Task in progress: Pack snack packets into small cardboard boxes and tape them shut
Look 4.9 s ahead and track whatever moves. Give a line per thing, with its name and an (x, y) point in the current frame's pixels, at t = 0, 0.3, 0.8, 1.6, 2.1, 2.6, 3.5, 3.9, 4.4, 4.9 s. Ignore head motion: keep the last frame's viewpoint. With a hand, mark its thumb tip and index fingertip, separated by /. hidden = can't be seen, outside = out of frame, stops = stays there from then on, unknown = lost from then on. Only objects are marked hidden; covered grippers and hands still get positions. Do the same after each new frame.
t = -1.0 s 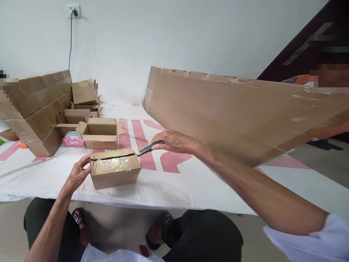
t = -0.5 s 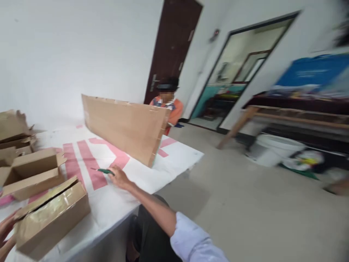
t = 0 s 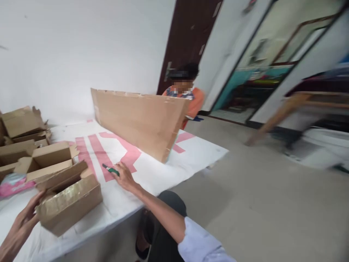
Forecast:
small cardboard box with notched flaps: (70, 200) (72, 203) (70, 201) (71, 201) (71, 200) (72, 201) (77, 204) (77, 202) (77, 203) (78, 205)
green utility knife: (111, 170) (112, 181) stops
purple soft packet: hidden (73, 198) (73, 198) (73, 198) (73, 198) (73, 198) (73, 198) (70, 204) stops
left hand: (42, 207)/(45, 192) (52, 221)/(48, 187) (54, 219)/(50, 186) (54, 221)/(51, 186) (56, 224)/(50, 186) (60, 216)/(59, 196) (69, 214)/(57, 208) (70, 213)/(56, 204) (71, 216)/(55, 205) (72, 220)/(55, 206)
right hand: (112, 174)/(110, 169) (93, 180)/(91, 171) (88, 207)/(83, 174) (83, 194)/(83, 170) (84, 189)/(83, 168) (97, 172)/(91, 170) (91, 194)/(90, 190) (90, 197)/(88, 193) stops

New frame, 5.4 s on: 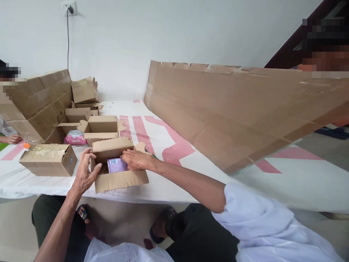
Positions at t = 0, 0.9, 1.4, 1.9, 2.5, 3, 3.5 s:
purple soft packet: (117, 165) (114, 170) (117, 168) (116, 166) (116, 159) (104, 142) (108, 131)
left hand: (99, 165)/(96, 160) (97, 166)/(99, 169) (99, 165)/(102, 164) (97, 167)/(100, 163) (102, 158)/(111, 142) (102, 149)/(102, 141) (103, 146)/(105, 130)
right hand: (128, 166)/(126, 164) (123, 161)/(123, 165) (122, 161)/(124, 161) (122, 158)/(121, 162) (120, 142)/(121, 144) (123, 140)/(111, 134) unknown

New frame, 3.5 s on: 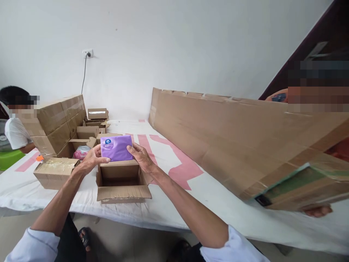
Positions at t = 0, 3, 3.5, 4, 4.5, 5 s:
purple soft packet: (117, 148) (118, 145) (118, 149) (124, 152) (96, 126) (80, 130)
small empty cardboard box: (108, 135) (108, 135) (108, 135) (108, 135) (108, 135) (114, 144)
left hand: (111, 161)/(113, 147) (114, 152)/(113, 141) (114, 155)/(113, 143) unknown

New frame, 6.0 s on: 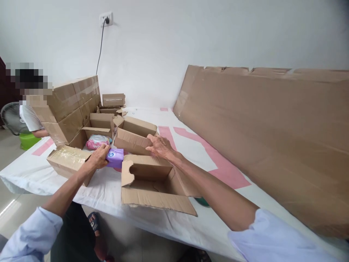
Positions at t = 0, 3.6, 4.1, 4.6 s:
purple soft packet: (115, 157) (126, 179) stops
small empty cardboard box: (134, 136) (102, 132) stops
left hand: (106, 162)/(112, 152) (106, 165)/(109, 157) (105, 153)/(104, 145) unknown
right hand: (148, 148)/(147, 142) (116, 137)/(113, 133) (153, 168)/(150, 167) (161, 180)/(153, 174)

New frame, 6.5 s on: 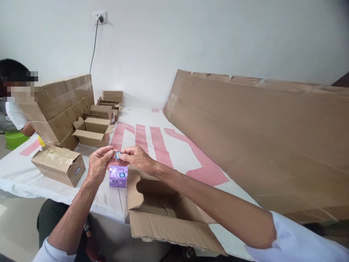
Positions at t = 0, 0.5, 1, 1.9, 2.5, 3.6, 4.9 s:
tiny blue and white sticker: (118, 155) (113, 162) (111, 164) (110, 167) (110, 169) (109, 168) (108, 170)
left hand: (116, 151)/(113, 148) (110, 161)/(115, 160) (107, 166)/(112, 168) (108, 171)/(114, 174) (113, 170)/(111, 173) (111, 169)/(110, 173) (112, 171)/(106, 174)
right hand: (115, 157)/(117, 161) (108, 163)/(115, 169) (106, 168)/(115, 172) (109, 173)/(114, 175) (114, 171)/(115, 177) (114, 172)/(114, 176) (111, 175)/(113, 177)

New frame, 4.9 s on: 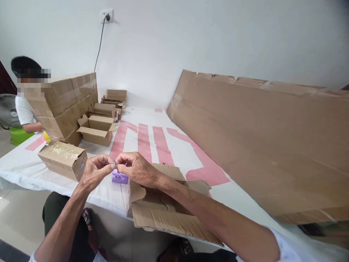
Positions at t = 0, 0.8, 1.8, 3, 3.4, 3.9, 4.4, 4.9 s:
tiny blue and white sticker: (115, 164) (107, 161) (107, 157) (106, 155) (102, 155) (90, 158) (90, 161) (91, 163)
left hand: (119, 166)/(113, 168) (104, 161)/(102, 164) unknown
right hand: (118, 169)/(119, 171) (109, 164)/(111, 165) (104, 159)/(111, 163) (101, 156)/(110, 161) (98, 157)/(105, 160) (89, 162)/(92, 163) (94, 162)/(95, 165) (94, 161)/(97, 168)

